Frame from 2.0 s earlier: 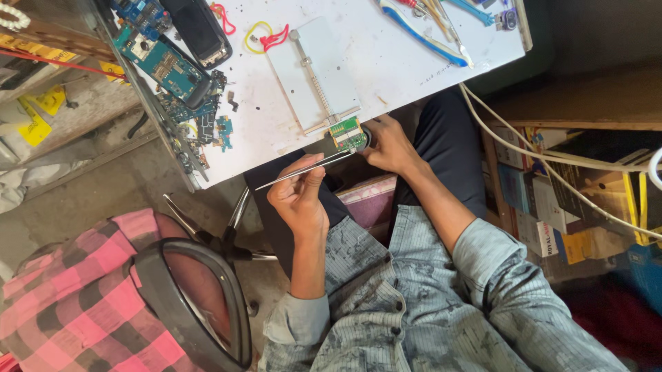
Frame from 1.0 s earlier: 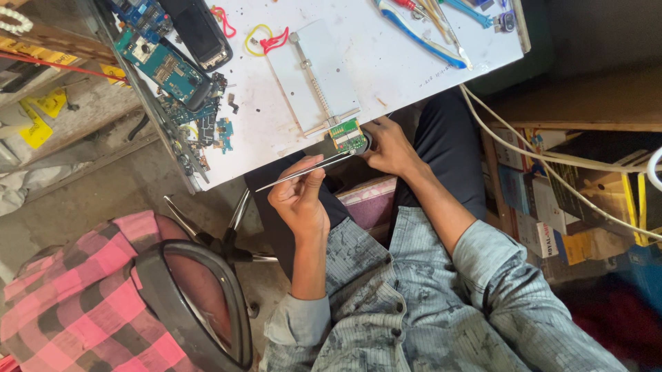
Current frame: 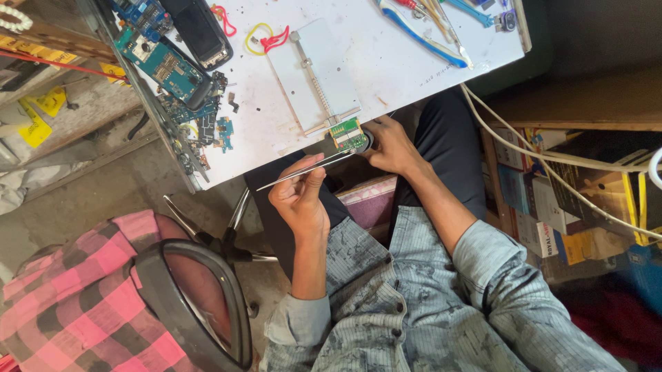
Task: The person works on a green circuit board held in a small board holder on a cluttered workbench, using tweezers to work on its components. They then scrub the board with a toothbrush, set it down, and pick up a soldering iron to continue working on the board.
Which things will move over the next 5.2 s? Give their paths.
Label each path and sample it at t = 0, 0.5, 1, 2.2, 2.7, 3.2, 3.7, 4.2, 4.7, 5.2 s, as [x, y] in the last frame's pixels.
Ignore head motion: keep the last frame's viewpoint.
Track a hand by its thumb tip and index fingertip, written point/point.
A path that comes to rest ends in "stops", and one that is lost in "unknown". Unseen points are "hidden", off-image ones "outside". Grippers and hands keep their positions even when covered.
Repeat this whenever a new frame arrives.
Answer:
metal tweezers: [304, 170] [304, 165] [304, 159] [311, 117] [306, 124] [301, 111] [292, 101] [290, 86] [281, 71] [287, 58]
black hot air gun handpiece: [367, 142] [367, 137] [368, 131] [377, 100] [374, 106] [371, 93] [363, 87] [363, 75] [357, 63] [361, 53]
left hand: [322, 169]/[311, 160] [322, 163]/[309, 152] [324, 159]/[312, 149] [329, 118]/[316, 106] [325, 124]/[310, 111] [320, 112]/[307, 103] [309, 100]/[297, 91] [308, 87]/[297, 76] [301, 72]/[287, 62] [308, 59]/[296, 51]
right hand: [362, 153]/[354, 127] [363, 147]/[353, 120] [363, 143]/[356, 116] [371, 112]/[363, 85] [369, 115]/[362, 88] [364, 105]/[357, 76] [357, 97]/[349, 68] [359, 87]/[349, 59] [353, 75]/[343, 45] [358, 65]/[348, 36]

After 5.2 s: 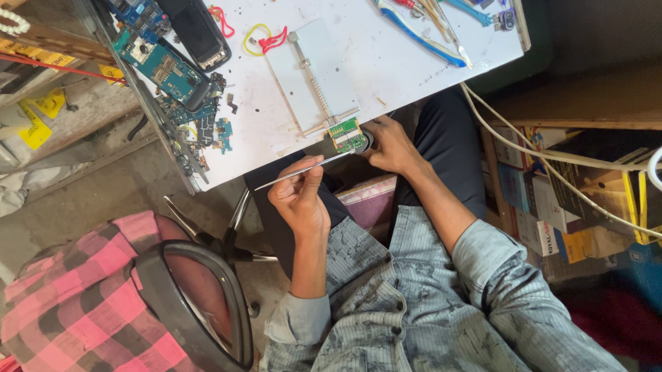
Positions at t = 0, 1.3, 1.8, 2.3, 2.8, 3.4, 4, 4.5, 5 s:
metal tweezers: [304, 169] [293, 167] [291, 152] [283, 138] [292, 127] [305, 123] [299, 119] [315, 117] [336, 123]
black hot air gun handpiece: [367, 142] [357, 140] [354, 130] [350, 117] [357, 110] [368, 105] [365, 101] [376, 98] [391, 105]
left hand: [323, 170]/[312, 163] [311, 163]/[300, 155] [306, 151]/[295, 143] [299, 136]/[288, 129] [310, 125]/[299, 118] [322, 120]/[311, 112] [317, 118]/[306, 111] [330, 117]/[319, 110] [356, 121]/[347, 114]
right hand: [364, 152]/[356, 127] [353, 148]/[344, 120] [350, 141]/[341, 114] [342, 126]/[335, 99] [351, 118]/[343, 92] [362, 113]/[356, 86] [356, 111]/[349, 81] [366, 109]/[361, 78] [389, 112]/[382, 84]

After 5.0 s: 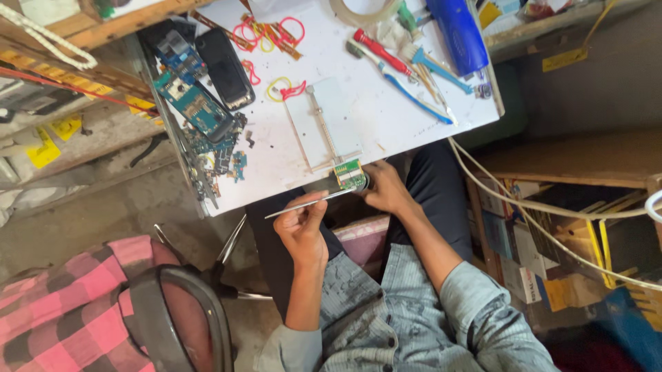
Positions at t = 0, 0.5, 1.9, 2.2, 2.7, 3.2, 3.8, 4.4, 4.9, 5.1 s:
metal tweezers: [309, 203] [259, 235] [251, 214] [253, 214] [261, 214] [277, 220] [290, 214] [297, 213] [296, 215] [307, 221]
black hot air gun handpiece: [364, 184] [320, 213] [315, 196] [316, 196] [319, 198] [334, 202] [343, 197] [351, 199] [402, 170] [408, 169]
left hand: [328, 202]/[320, 196] [274, 232]/[268, 224] [267, 213]/[261, 205] [269, 212]/[264, 205] [277, 212]/[272, 205] [294, 216]/[289, 210] [305, 212]/[300, 206] [311, 212]/[304, 204] [309, 216]/[301, 204] [324, 220]/[314, 209]
right hand: [363, 191]/[357, 165] [307, 217]/[305, 195] [302, 201]/[301, 180] [304, 201]/[303, 181] [307, 201]/[306, 180] [322, 205]/[321, 185] [331, 202]/[331, 181] [336, 203]/[336, 181] [371, 171]/[375, 151] [375, 166]/[383, 152]

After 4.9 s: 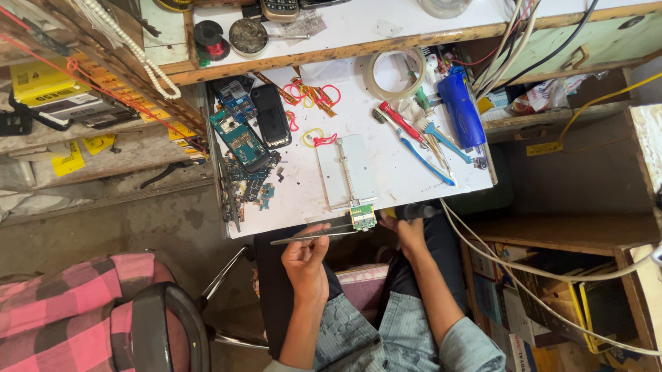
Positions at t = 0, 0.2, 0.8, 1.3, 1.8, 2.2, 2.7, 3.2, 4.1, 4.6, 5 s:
metal tweezers: [313, 237] [324, 243] [325, 246] [327, 239] [326, 230] [323, 229] [323, 233] [323, 238] [311, 271] [286, 332] [287, 358]
black hot air gun handpiece: [412, 212] [417, 212] [413, 214] [415, 209] [415, 201] [414, 200] [414, 204] [414, 207] [415, 236] [441, 278] [459, 296]
left hand: [326, 239]/[320, 227] [340, 244]/[332, 232] [341, 248]/[335, 238] [342, 241]/[336, 232] [341, 232]/[335, 224] [339, 229]/[333, 221] [338, 237]/[333, 229] [339, 239]/[333, 231] [325, 274]/[318, 266] [296, 336]/[290, 324] [298, 363]/[292, 349]
right hand: [383, 209]/[388, 192] [388, 204]/[395, 194] [385, 209]/[393, 196] [385, 205]/[393, 192] [384, 195]/[392, 183] [383, 192]/[392, 179] [384, 198]/[393, 185] [384, 199]/[391, 187] [384, 229]/[392, 216] [412, 262]/[414, 252] [418, 275]/[418, 269]

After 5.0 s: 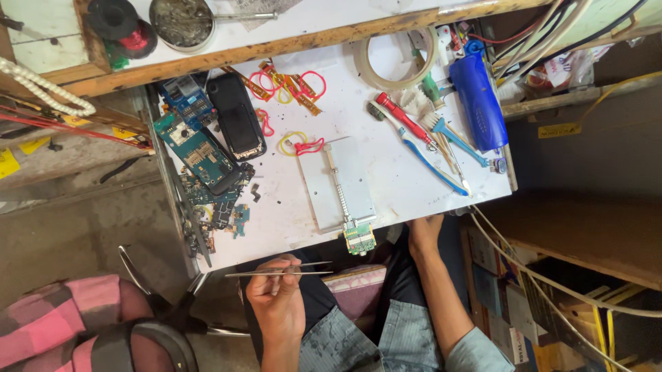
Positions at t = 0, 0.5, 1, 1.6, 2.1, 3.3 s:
metal tweezers: [279, 273] [305, 283] [304, 292] [317, 303] [318, 309] [327, 355]
black hot air gun handpiece: [451, 212] [451, 221] [451, 227] [450, 235] [451, 239] [448, 247]
left hand: [291, 277]/[283, 265] [320, 287]/[312, 274] [321, 295]/[310, 282] [336, 303]/[327, 294] [338, 307]/[329, 301] [343, 367]/[343, 354]
right hand: [410, 195]/[410, 191] [410, 204]/[415, 198] [406, 214]/[415, 202] [407, 220]/[408, 217] [409, 224]/[412, 219] [418, 240]/[427, 231]

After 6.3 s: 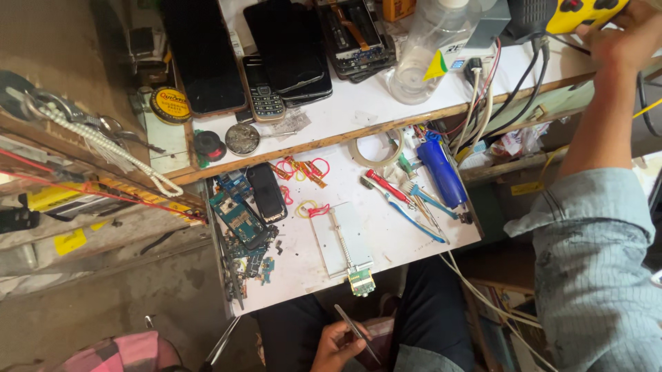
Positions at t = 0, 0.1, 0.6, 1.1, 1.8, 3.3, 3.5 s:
metal tweezers: [357, 333] [360, 332] [359, 328] [345, 308] [384, 290] [409, 247] [410, 247]
left hand: [368, 340]/[369, 333] [369, 339]/[370, 332] [366, 336]/[367, 331] [353, 319]/[359, 316] [350, 298]/[343, 292] [343, 274]/[351, 273] [343, 274]/[351, 273]
right hand: [570, 15]/outside [574, 14]/outside outside [525, 176]/[525, 179] [413, 286]/[411, 281] [414, 247]/[416, 243] [414, 249]/[416, 243]

